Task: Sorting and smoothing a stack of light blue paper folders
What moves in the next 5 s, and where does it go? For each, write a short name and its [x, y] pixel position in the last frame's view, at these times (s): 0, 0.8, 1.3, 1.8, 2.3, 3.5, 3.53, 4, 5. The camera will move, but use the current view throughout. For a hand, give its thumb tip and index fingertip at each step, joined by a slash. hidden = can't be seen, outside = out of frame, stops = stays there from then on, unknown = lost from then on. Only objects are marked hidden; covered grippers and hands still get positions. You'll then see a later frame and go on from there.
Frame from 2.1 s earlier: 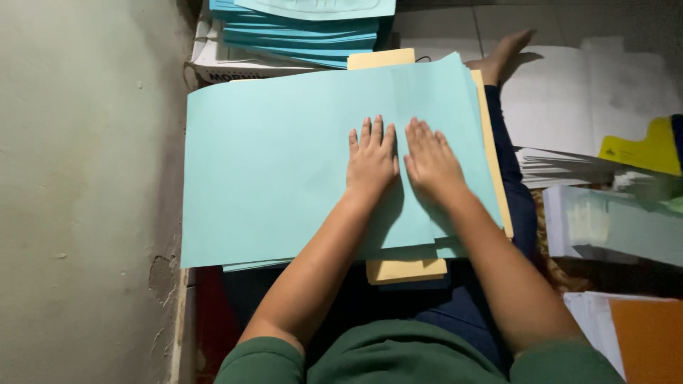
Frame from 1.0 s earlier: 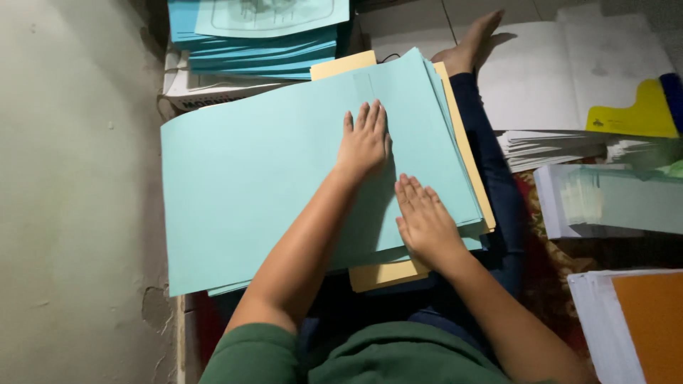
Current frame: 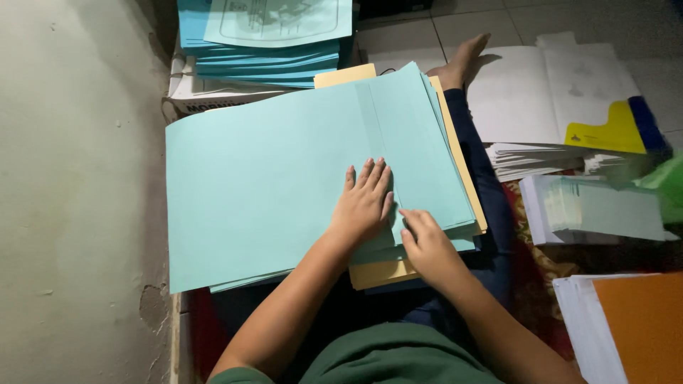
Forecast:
light blue paper folder: [283, 181] [396, 158] [340, 191] [326, 185] stops
left hand: [392, 196]/[388, 169] [344, 198]/[359, 195] [297, 200]/[298, 202] [272, 210]/[247, 187] [270, 208]/[271, 195] [337, 145]/[329, 122] [338, 146]/[328, 122] [330, 143]/[320, 120] [329, 142]/[318, 119]
right hand: [403, 229]/[397, 208] [500, 169]/[498, 178] [346, 308]/[337, 260] [363, 222]/[361, 189] [362, 220]/[359, 189] [356, 179]/[355, 149] [353, 171]/[352, 141] [356, 178]/[357, 147] [350, 178]/[354, 147]

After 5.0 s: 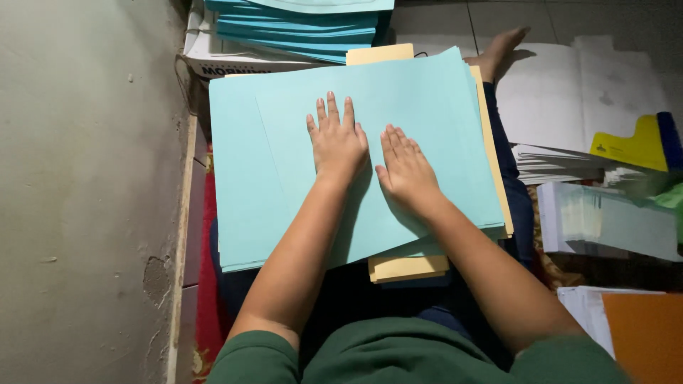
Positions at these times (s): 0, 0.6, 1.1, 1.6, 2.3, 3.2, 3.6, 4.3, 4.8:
light blue paper folder: [344, 171] [350, 169] [346, 164] [352, 164] [347, 170] [354, 163] [411, 134] [327, 185] [348, 21]
left hand: [358, 127]/[348, 101] [318, 113]/[301, 91] [323, 203]/[291, 179] [322, 108]/[290, 89] [304, 114]/[280, 92] [349, 248]/[360, 222] [397, 280]/[391, 241] [319, 216]/[315, 222] [312, 111]/[324, 93]
right hand: [377, 168]/[383, 135] [363, 132]/[372, 101] [371, 153]/[380, 121] [357, 118]/[366, 89] [396, 198]/[399, 163] [423, 161]/[428, 141] [460, 170]/[449, 143] [446, 224]/[459, 190] [436, 70]/[467, 35]

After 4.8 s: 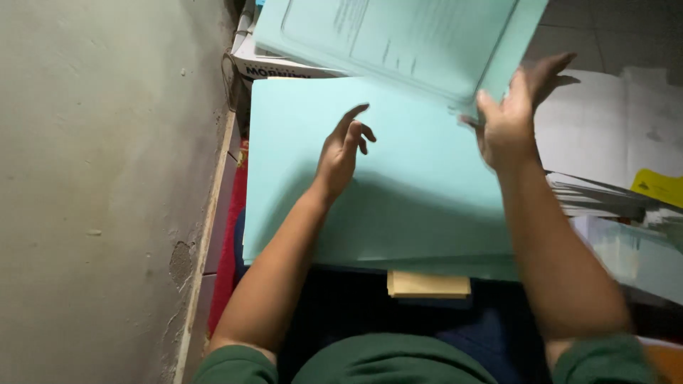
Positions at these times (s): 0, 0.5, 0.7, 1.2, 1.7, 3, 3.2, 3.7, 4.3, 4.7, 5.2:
light blue paper folder: [400, 37] [368, 5] stops
left hand: [356, 122]/[368, 105] [366, 133]/[375, 137] [369, 141]/[377, 134] [376, 156]/[380, 145] [377, 155]/[381, 145] [377, 155]/[380, 146] [376, 155]/[381, 145] [377, 155]/[381, 145] [374, 154]/[381, 145] [275, 180]/[241, 166] [242, 198]/[238, 202]
right hand: [483, 93]/[519, 61] [449, 26]/[462, 14] [457, 111]/[453, 102] [502, 209]/[528, 189] [502, 208]/[526, 186] [515, 206]/[519, 184] [526, 201]/[524, 190] [524, 200]/[524, 200] [516, 207]/[513, 206] [514, 218]/[516, 202] [512, 222]/[518, 189]

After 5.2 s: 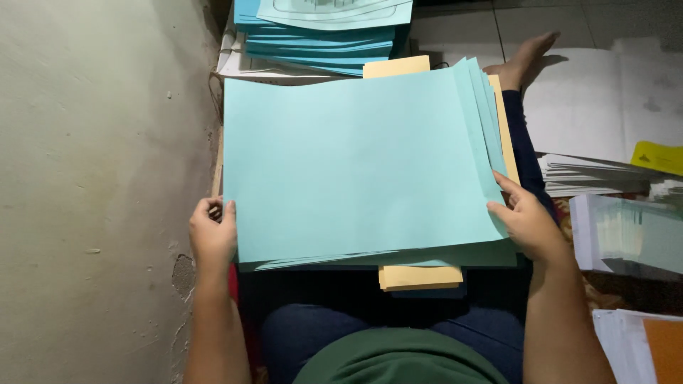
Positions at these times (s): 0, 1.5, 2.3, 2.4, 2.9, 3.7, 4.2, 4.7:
light blue paper folder: [357, 169] [312, 173] [309, 174] [310, 175] stops
left hand: [230, 203]/[227, 207] [410, 169]/[410, 139] [411, 159]/[405, 129] stops
right hand: [490, 203]/[495, 170] [407, 272]/[405, 217] [426, 236]/[417, 207] [422, 220]/[414, 189] [416, 198]/[415, 166] [415, 154]/[409, 125] [408, 118]/[402, 90] [405, 112]/[400, 85]

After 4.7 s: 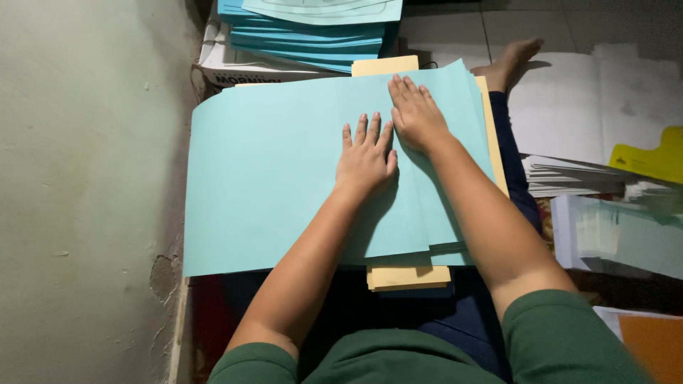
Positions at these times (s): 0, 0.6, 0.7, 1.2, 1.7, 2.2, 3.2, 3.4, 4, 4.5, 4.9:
light blue paper folder: [301, 174] [298, 171] [296, 170] [302, 171] [301, 170] [303, 169] [321, 179] [379, 157] [350, 172] stops
left hand: [395, 154]/[390, 124] [395, 151]/[390, 122] [395, 151]/[390, 122] [394, 151]/[388, 121] [403, 153]/[401, 121] [410, 105]/[401, 75] [360, 201]/[376, 190] [340, 201]/[357, 197] [297, 186]/[304, 187] [303, 201]/[304, 187] [381, 167]/[366, 138]
right hand: [393, 111]/[389, 84] [413, 214]/[413, 180] [412, 217]/[412, 184] [392, 106]/[395, 79] [411, 228]/[411, 193] [411, 232]/[411, 197] [468, 197]/[469, 183] [548, 182]/[550, 172] [394, 271]/[394, 238] [392, 227]/[398, 191] [396, 230]/[396, 200]

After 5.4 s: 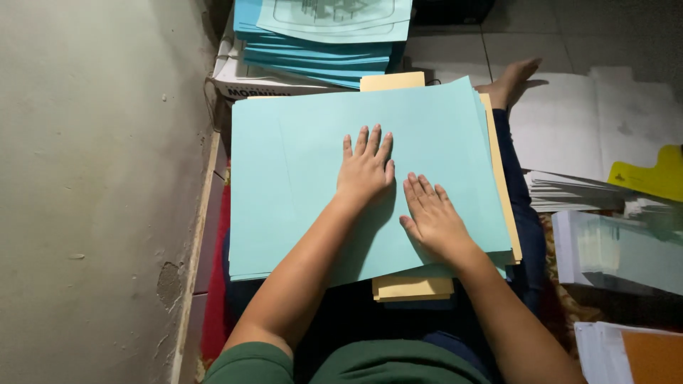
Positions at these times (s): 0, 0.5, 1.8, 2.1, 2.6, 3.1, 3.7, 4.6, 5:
left hand: [392, 163]/[389, 136] [386, 163]/[383, 134] [382, 153]/[375, 126] [374, 149]/[371, 124] [324, 197]/[303, 169] [308, 158]/[282, 138] [329, 132]/[315, 109] [324, 157]/[291, 139] [336, 128]/[323, 107]
right hand: [400, 218]/[405, 184] [391, 167]/[389, 136] [402, 195]/[401, 165] [378, 131]/[381, 104] [390, 165]/[393, 137] [391, 163]/[395, 134] [356, 131]/[361, 105] [389, 174]/[397, 145] [359, 133]/[362, 105]

